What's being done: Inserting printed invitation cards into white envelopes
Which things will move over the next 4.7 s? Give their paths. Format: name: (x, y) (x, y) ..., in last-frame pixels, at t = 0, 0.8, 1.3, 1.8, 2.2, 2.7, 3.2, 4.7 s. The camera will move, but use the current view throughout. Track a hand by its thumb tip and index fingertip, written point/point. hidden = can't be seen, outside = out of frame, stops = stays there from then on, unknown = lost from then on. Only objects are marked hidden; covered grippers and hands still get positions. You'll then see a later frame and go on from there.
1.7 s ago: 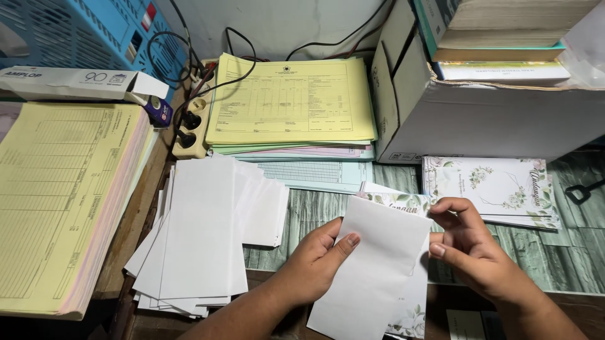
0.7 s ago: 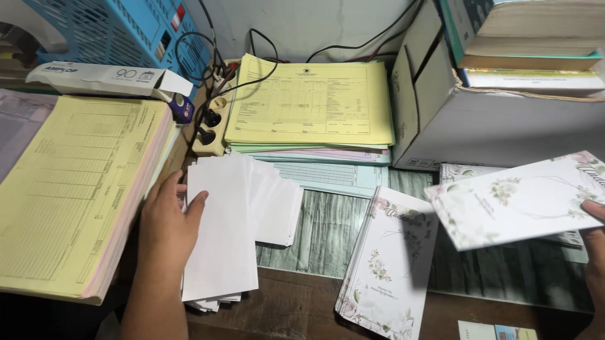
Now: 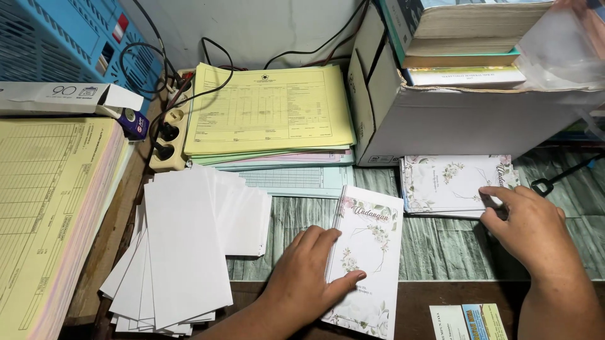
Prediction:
floral invitation card: (365, 264) (361, 258) (356, 289) (357, 293) (338, 279) (327, 258) (394, 315) (466, 182)
white envelope: hidden (389, 192) (368, 224) (373, 232) (410, 249) (386, 269) (354, 274) (188, 241)
left hand: (359, 273)/(338, 233) (337, 243)/(339, 240) (341, 244)/(340, 204) (355, 264)/(354, 233) (317, 236)/(324, 230) (323, 241)/(346, 219) (332, 235)/(340, 240) (354, 268)/(331, 235)
right hand: (491, 212)/(482, 191) (416, 213)/(411, 192) (404, 231)/(391, 228) (405, 239)/(393, 240) (458, 199)/(452, 195) (443, 241)/(424, 216) (398, 279)/(389, 205) (466, 213)/(463, 186)

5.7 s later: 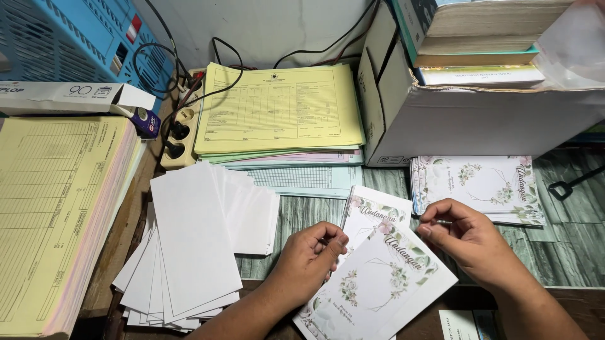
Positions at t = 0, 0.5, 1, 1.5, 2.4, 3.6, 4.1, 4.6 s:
floral invitation card: (371, 285) (366, 290) (345, 279) (321, 256) (416, 270) (480, 188) (472, 186) (460, 222)
white envelope: (430, 283) (403, 239) (403, 283) (471, 288) (368, 271) (184, 239) stops
floral invitation card: (373, 215) (373, 215) (373, 215) (373, 215) (373, 215) (373, 215) (373, 215) (356, 252)
left hand: (347, 241)/(347, 249) (358, 253)/(362, 252) (337, 233)/(343, 232) (297, 218)/(319, 215) (346, 242)/(339, 270) (185, 217)/(149, 189) (361, 264)/(334, 218) (342, 250)/(333, 235)
right hand: (422, 230)/(423, 224) (409, 249)/(401, 229) (419, 245)/(414, 238) (498, 224)/(497, 214) (423, 259)/(398, 235) (553, 199)/(539, 182) (499, 211)/(507, 197) (449, 241)/(455, 190)

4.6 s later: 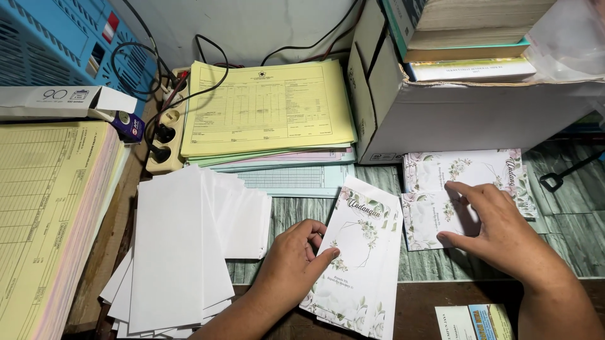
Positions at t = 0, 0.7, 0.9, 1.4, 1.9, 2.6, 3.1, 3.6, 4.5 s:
floral invitation card: (454, 219) (453, 222) (454, 233) (449, 183) (458, 187) (472, 186) stops
floral invitation card: (350, 257) (349, 262) (349, 263) (348, 263) (349, 265) (358, 263) (342, 243) (339, 236) (415, 227)
white envelope: hidden hidden hidden hidden hidden (399, 198) (398, 232) (463, 287) (314, 255)
left hand: (336, 253)/(327, 237) (338, 255)/(330, 236) (338, 254)/(330, 237) (337, 255)/(329, 238) (338, 255)/(330, 238) (330, 235)/(336, 239) (309, 220)/(314, 220) (311, 226)/(327, 218) (281, 234)/(289, 250)
right hand: (443, 238)/(448, 186) (457, 224)/(453, 195) (462, 223)/(461, 206) (464, 170)/(469, 156) (442, 187)/(450, 160) (430, 211)/(423, 197) (436, 215)/(442, 236) (499, 246)/(497, 244) (480, 221)/(463, 199)

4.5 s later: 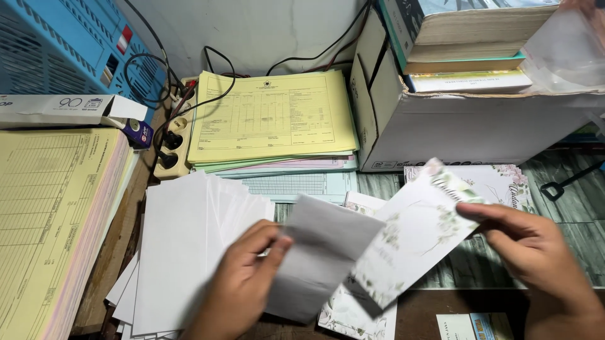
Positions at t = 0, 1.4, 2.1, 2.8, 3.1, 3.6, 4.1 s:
floral invitation card: (416, 234) (467, 192) (475, 194) stops
white envelope: (317, 260) (178, 253) stops
floral invitation card: (359, 312) (359, 312) (375, 260) (351, 235) (353, 233) (355, 233) (379, 196)
white envelope: hidden hidden (414, 197) (407, 237) (417, 231) (404, 268) (374, 273)
left hand: (285, 239)/(292, 255) (356, 275)/(336, 242) (337, 244)/(341, 245) (318, 226)/(323, 227) (320, 229)/(317, 217) (338, 251)/(358, 243) (347, 254)/(353, 265)
right hand: (481, 229)/(464, 208) (447, 229)/(448, 195) (441, 226)/(443, 244) (450, 220)/(444, 222) (426, 236)/(422, 206) (426, 249)/(418, 225) (433, 248)/(401, 243)

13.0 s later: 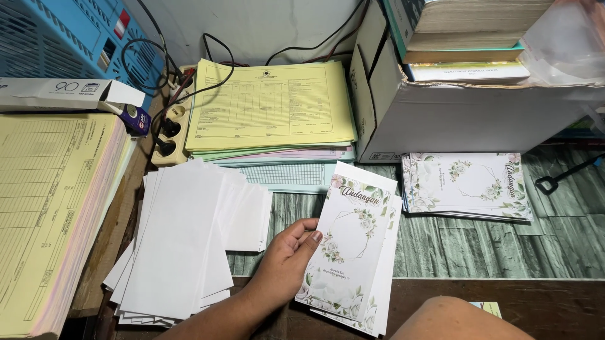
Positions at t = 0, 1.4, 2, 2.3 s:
floral invitation card: (344, 247) (343, 224) (387, 239) (421, 212)
white envelope: (369, 177) (414, 258) (342, 259) (213, 245)
left hand: (319, 234)/(331, 228) (315, 227)/(334, 226) (322, 238)/(310, 262) (189, 225)/(201, 230)
right hand: outside/(204, 337) (462, 212)/(449, 207) (402, 214)/(387, 233) (500, 223)/(470, 199)

